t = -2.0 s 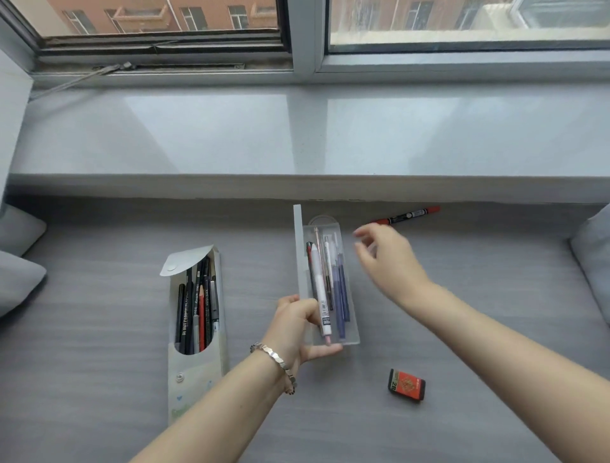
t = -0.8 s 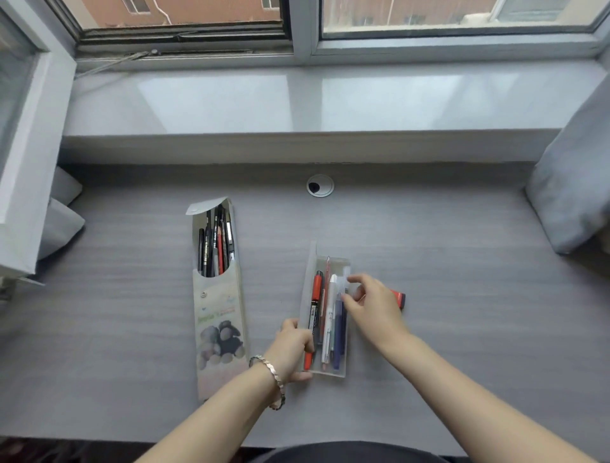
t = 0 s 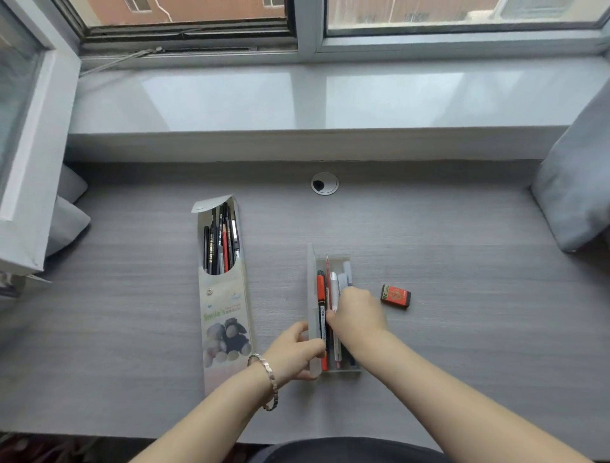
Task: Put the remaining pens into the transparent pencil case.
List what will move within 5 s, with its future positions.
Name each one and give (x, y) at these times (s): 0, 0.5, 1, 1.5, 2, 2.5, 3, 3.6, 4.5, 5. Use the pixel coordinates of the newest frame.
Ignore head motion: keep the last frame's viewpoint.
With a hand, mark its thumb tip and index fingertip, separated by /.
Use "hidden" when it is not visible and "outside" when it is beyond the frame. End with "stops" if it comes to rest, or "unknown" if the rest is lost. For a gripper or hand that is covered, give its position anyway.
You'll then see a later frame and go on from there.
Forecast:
thin reddish pen: (328, 292) (328, 292) (328, 298) (343, 267) (328, 306) (331, 310) (333, 305) (333, 306) (335, 323) (335, 323)
left hand: (322, 348)/(322, 334) (321, 351)/(328, 337) (327, 350)/(314, 328) (326, 352)/(323, 330) (318, 354)/(330, 332) (319, 350)/(322, 331) (320, 347)/(305, 331) (319, 350)/(332, 333) (319, 354)/(325, 335) (320, 355)/(310, 340)
right hand: (334, 307)/(338, 312) (342, 316)/(335, 304) (325, 261)/(332, 266) (345, 253)/(348, 255) (324, 352)/(319, 349) (332, 263)/(336, 265) (326, 253)/(331, 264) (328, 352)/(332, 348) (334, 291)/(339, 261) (346, 281)/(323, 257)

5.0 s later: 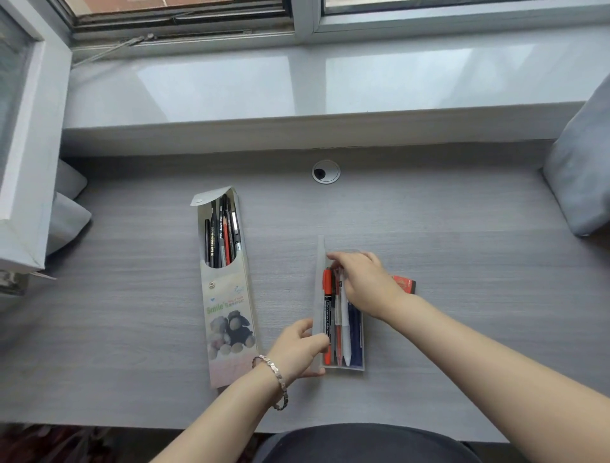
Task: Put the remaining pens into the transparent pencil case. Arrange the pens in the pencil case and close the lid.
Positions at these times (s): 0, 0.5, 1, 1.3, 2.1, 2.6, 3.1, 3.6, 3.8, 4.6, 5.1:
transparent pencil case: (339, 310) (341, 310) (338, 308) (339, 309) (342, 308) (343, 309) (349, 298) (348, 296) (327, 280) (279, 235) (279, 235)
red and black eraser: (404, 284) (404, 284) (404, 284) (404, 284) (348, 249) (340, 258) (352, 251) (352, 251) (352, 251) hidden hidden
left hand: (324, 346)/(314, 331) (325, 348)/(308, 331) (327, 344)/(331, 329) (326, 344)/(334, 335) (332, 346)/(319, 314) (331, 343)/(319, 297) (375, 341)/(338, 276) (364, 335)/(337, 275) (347, 308)/(322, 251) (261, 252)/(208, 231) (249, 268)/(210, 254)
right hand: (350, 271)/(326, 248) (351, 270)/(320, 252) (324, 335)/(326, 293) (324, 325)/(328, 289) (351, 253)/(348, 243) (348, 261)/(336, 258) (357, 290)/(363, 294) (362, 291)/(363, 304) (363, 273)/(362, 286) (354, 257)/(341, 257) (355, 250)/(341, 251)

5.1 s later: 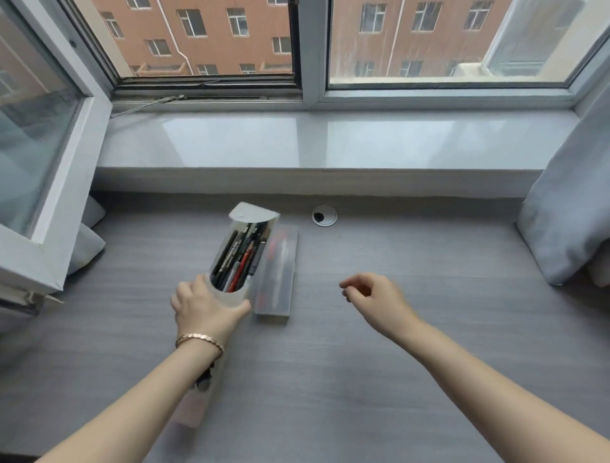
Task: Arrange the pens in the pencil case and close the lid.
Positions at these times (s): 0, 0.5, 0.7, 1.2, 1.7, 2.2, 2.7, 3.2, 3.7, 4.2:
teddy bear pencil case: (222, 310) (312, 361) (316, 367) (321, 365) (312, 364) stops
black pen with silver band: hidden hidden hidden hidden (377, 361) (383, 351) (426, 354) (356, 354) (365, 351) (365, 351)
left hand: (249, 300)/(213, 285) (333, 387)/(328, 330) (325, 394)/(328, 334) (345, 372)/(344, 351) (337, 377)/(338, 346) (326, 366)/(323, 354) (325, 365)/(319, 363) (336, 399)/(328, 388) (347, 383)/(347, 352) (346, 350)/(346, 324)
right hand: (348, 287)/(335, 288) (411, 328)/(402, 311) (425, 339)/(411, 330) (407, 346)/(400, 341) (394, 367)/(392, 356) (401, 347)/(404, 343) (411, 347)/(397, 319) (365, 359)/(346, 345) (382, 338)/(380, 321) (371, 335)/(378, 329)

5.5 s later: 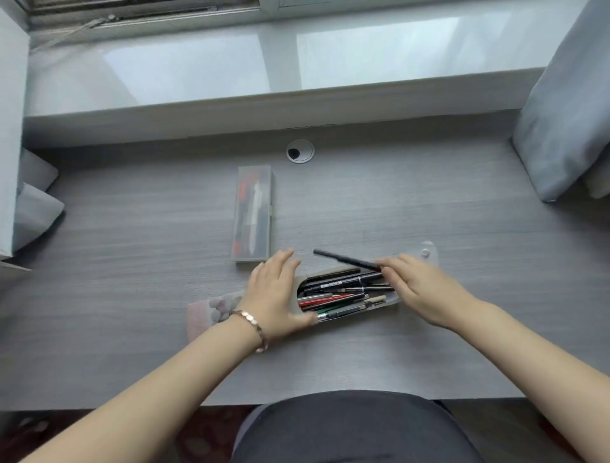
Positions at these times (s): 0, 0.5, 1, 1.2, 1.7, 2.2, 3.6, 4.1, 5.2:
slim black pen: (355, 262) (325, 304) hidden hidden hidden hidden hidden hidden hidden
thin silver pen: hidden (311, 296) (314, 296) (310, 298) (315, 294) (376, 270) (341, 293) (341, 293) hidden
left hand: (318, 309)/(299, 251) (302, 321)/(302, 259) (287, 340)/(302, 304) (288, 338)/(308, 306) (290, 337)/(312, 306) (291, 335)/(313, 300) (289, 338)/(323, 300) (289, 351)/(314, 304) (312, 342)/(312, 307)
right hand: (380, 269)/(368, 262) (329, 308)/(326, 304) (317, 286)/(318, 285) (309, 289)/(311, 283) (326, 289)/(329, 282) (375, 262)/(374, 265) (388, 275)/(377, 271) (371, 272)/(371, 268) (376, 278)/(373, 273)

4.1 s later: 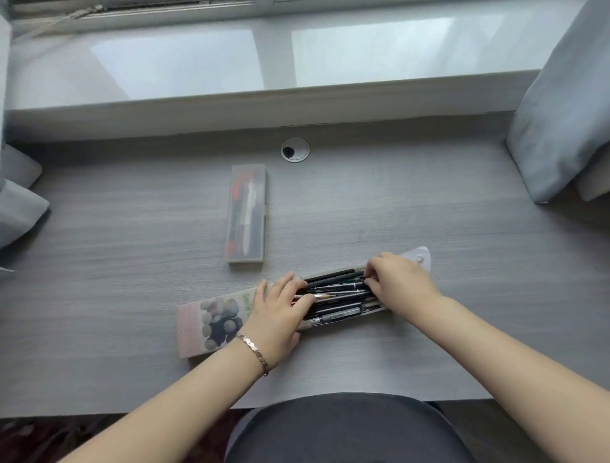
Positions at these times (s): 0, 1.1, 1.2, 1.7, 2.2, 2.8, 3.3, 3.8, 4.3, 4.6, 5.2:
teddy bear pencil case: (286, 308) (285, 308) (285, 308) (286, 308) (289, 301) (296, 299) stops
pair of black pencils: hidden (329, 275) (329, 275) (332, 276) (350, 262) (390, 233) (373, 278) (329, 290) (335, 291) (335, 291) hidden
left hand: (284, 353)/(309, 306) (307, 344)/(308, 308) (317, 321)/(310, 304) (308, 293)/(306, 295) (323, 283)/(311, 289) (309, 324)/(295, 261) (308, 327)/(298, 264) (308, 325)/(296, 263) (306, 324)/(297, 263) (323, 315)/(316, 266) (310, 288)/(314, 278)
right hand: (366, 273)/(366, 269) (371, 280)/(368, 274) (372, 274)/(369, 272) (348, 271)/(344, 277) (344, 268)/(340, 254) (397, 208)/(387, 223) (358, 277)/(351, 269) (334, 279)/(333, 267) (356, 299)/(349, 283) (401, 267)/(390, 258) (395, 264)/(392, 262)

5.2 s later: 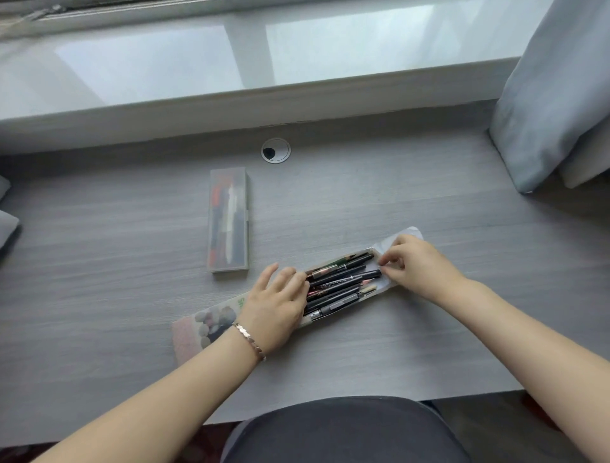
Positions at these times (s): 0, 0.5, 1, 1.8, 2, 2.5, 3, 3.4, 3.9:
thick black pen: (341, 281) (337, 276) (338, 264) (335, 270) stops
black and wooden pencils: hidden hidden hidden (349, 294) (349, 294) (342, 300) (349, 297) (352, 298) (361, 296)
left hand: (298, 294)/(301, 283) (311, 311)/(312, 295) (306, 322)/(295, 276) (314, 314)/(330, 294) (309, 312)/(320, 298) (310, 313)/(325, 293) (308, 319)/(325, 291) (320, 308)/(329, 288) (317, 307)/(330, 293)
right hand: (382, 264)/(379, 262) (370, 259)/(370, 252) (367, 253)/(358, 249) (377, 271)/(364, 272) (370, 276)/(359, 273) (361, 293)/(357, 289) (361, 300)/(358, 294) (358, 303)/(358, 299) (389, 286)/(386, 291)

